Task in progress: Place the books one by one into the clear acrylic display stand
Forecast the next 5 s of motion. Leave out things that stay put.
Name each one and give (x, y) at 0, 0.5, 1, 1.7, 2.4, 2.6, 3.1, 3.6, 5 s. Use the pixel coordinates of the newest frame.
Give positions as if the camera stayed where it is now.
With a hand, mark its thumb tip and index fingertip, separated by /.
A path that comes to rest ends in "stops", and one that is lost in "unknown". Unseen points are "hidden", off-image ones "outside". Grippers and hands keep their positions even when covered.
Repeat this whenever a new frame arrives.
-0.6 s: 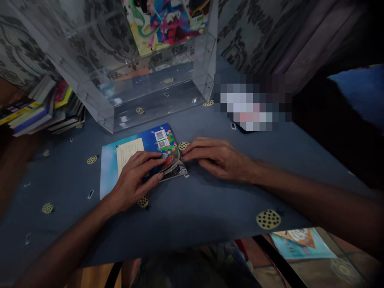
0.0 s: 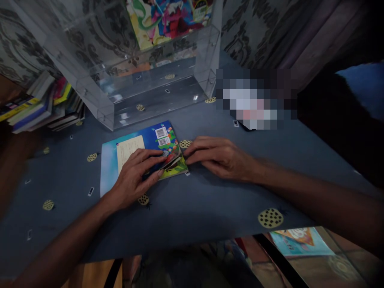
blue children's book with cartoon fish cover: (142, 158) (142, 157) (142, 158) (138, 164) (135, 167) (133, 166) (139, 156) (141, 176) (142, 170)
left hand: (162, 170)/(170, 158) (163, 171)/(170, 158) (163, 171)/(170, 158) (163, 175)/(169, 161) (166, 180)/(176, 165) (164, 181)/(174, 166) (123, 155)/(124, 140) (128, 173)/(120, 169) (165, 174)/(174, 165)
right hand: (196, 158)/(186, 168) (198, 153)/(184, 161) (197, 158)/(184, 168) (194, 163)/(179, 169) (201, 171)/(179, 169) (201, 170)/(179, 170) (191, 185)/(183, 173) (183, 141)/(172, 135) (172, 133)/(155, 124)

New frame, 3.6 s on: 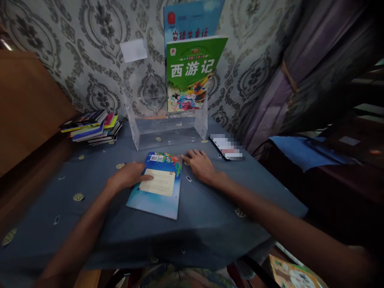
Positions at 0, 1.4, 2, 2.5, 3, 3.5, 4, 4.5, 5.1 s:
blue children's book with cartoon fish cover: (158, 182) (161, 176) (161, 171) (162, 168) (162, 168) (163, 166) (163, 165) (162, 168) (158, 169)
left hand: (151, 176)/(143, 175) (178, 177)/(184, 174) (178, 201)/(186, 196) (180, 192)/(187, 188) (181, 190)/(187, 187) (181, 190)/(186, 189) (181, 193)/(182, 188) (174, 157)/(174, 149) (160, 153)/(166, 149)
right hand: (190, 161)/(182, 157) (182, 156)/(171, 149) (173, 155)/(168, 151) (171, 152)/(167, 147) (170, 150)/(167, 149) (179, 167)/(173, 166) (191, 194)/(180, 191) (193, 195)/(181, 189) (191, 196)/(177, 189)

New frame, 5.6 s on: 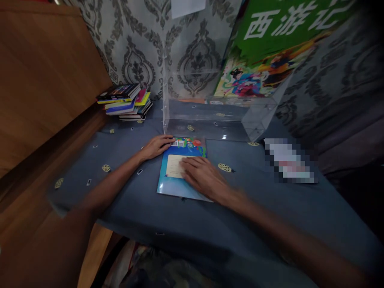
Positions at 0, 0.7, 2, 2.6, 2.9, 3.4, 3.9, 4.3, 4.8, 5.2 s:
blue children's book with cartoon fish cover: (185, 166) (184, 166) (188, 217) (196, 197) (207, 176) (210, 171) (210, 170) (206, 170) (207, 163) (206, 169)
left hand: (170, 145)/(176, 140) (170, 145)/(176, 141) (173, 174)/(185, 170) (181, 185)/(191, 176) (196, 171)/(198, 167) (195, 161)/(188, 159) (189, 153)/(186, 148) (191, 151)/(192, 143) (183, 152)/(191, 145) (184, 149)/(191, 144)
right hand: (181, 173)/(177, 167) (189, 152)/(190, 141) (217, 260)/(203, 245) (238, 209)/(227, 192) (225, 178)/(217, 170) (229, 183)/(230, 185) (229, 186)/(233, 186) (225, 194)/(232, 187) (191, 159)/(189, 144) (190, 153)/(185, 139)

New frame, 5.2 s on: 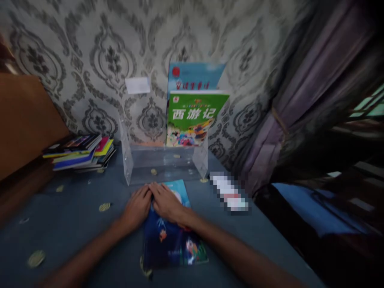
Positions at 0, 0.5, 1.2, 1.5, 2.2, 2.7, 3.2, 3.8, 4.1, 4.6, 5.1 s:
left hand: (148, 200)/(155, 192) (148, 200)/(154, 191) (153, 195)/(158, 191) (152, 195)/(161, 189) (169, 195)/(177, 189) (172, 192)/(179, 188) (175, 192)/(185, 189) (183, 198)/(186, 190) (184, 205)/(187, 198) (184, 210)/(189, 205) (186, 221)/(191, 214)
right hand: (153, 204)/(148, 188) (152, 203)/(151, 188) (156, 205)/(156, 189) (159, 203)/(160, 187) (176, 200)/(176, 186) (179, 200)/(177, 185) (184, 209)/(180, 194) (188, 223)/(182, 205) (188, 223)/(182, 207) (193, 235)/(185, 217) (197, 257)/(187, 233)

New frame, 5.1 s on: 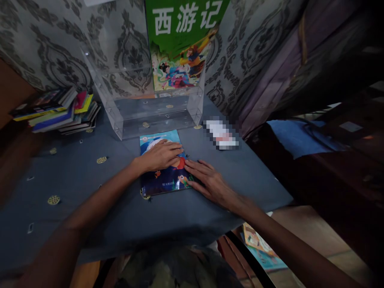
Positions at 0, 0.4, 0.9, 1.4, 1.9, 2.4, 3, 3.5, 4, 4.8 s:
left hand: (179, 159)/(184, 154) (180, 162)/(186, 157) (181, 166)/(187, 164) (181, 176)/(189, 172) (180, 189)/(191, 183) (163, 202)/(174, 190) (149, 207)/(156, 194) (148, 206)/(155, 195) (148, 204)/(154, 193) (152, 152)/(151, 142)
right hand: (188, 182)/(180, 167) (189, 184)/(181, 171) (191, 187)/(181, 172) (194, 197)/(184, 179) (195, 199)/(184, 182) (195, 199)/(184, 183) (192, 200)/(183, 187) (149, 206)/(143, 185) (140, 166)/(135, 154) (173, 141)/(171, 133)

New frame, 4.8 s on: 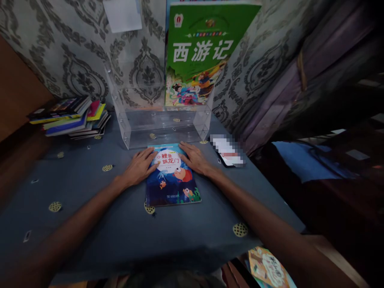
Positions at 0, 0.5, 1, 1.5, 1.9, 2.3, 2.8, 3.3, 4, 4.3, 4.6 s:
left hand: (158, 164)/(158, 153) (158, 164)/(158, 153) (158, 164)/(158, 154) (187, 171)/(188, 161) (186, 156)/(185, 149) (189, 169)/(188, 156) (195, 192)/(195, 181) (191, 210)/(198, 197) (152, 190)/(153, 177) (153, 167)/(149, 156) (158, 165)/(157, 162)
right hand: (179, 154)/(177, 145) (185, 177)/(180, 161) (191, 204)/(187, 175) (201, 218)/(191, 203) (202, 214)/(192, 204) (203, 215)/(193, 205) (205, 215)/(194, 208) (206, 218)/(196, 213) (200, 200)/(191, 191) (177, 177)/(178, 163) (181, 177)/(180, 161)

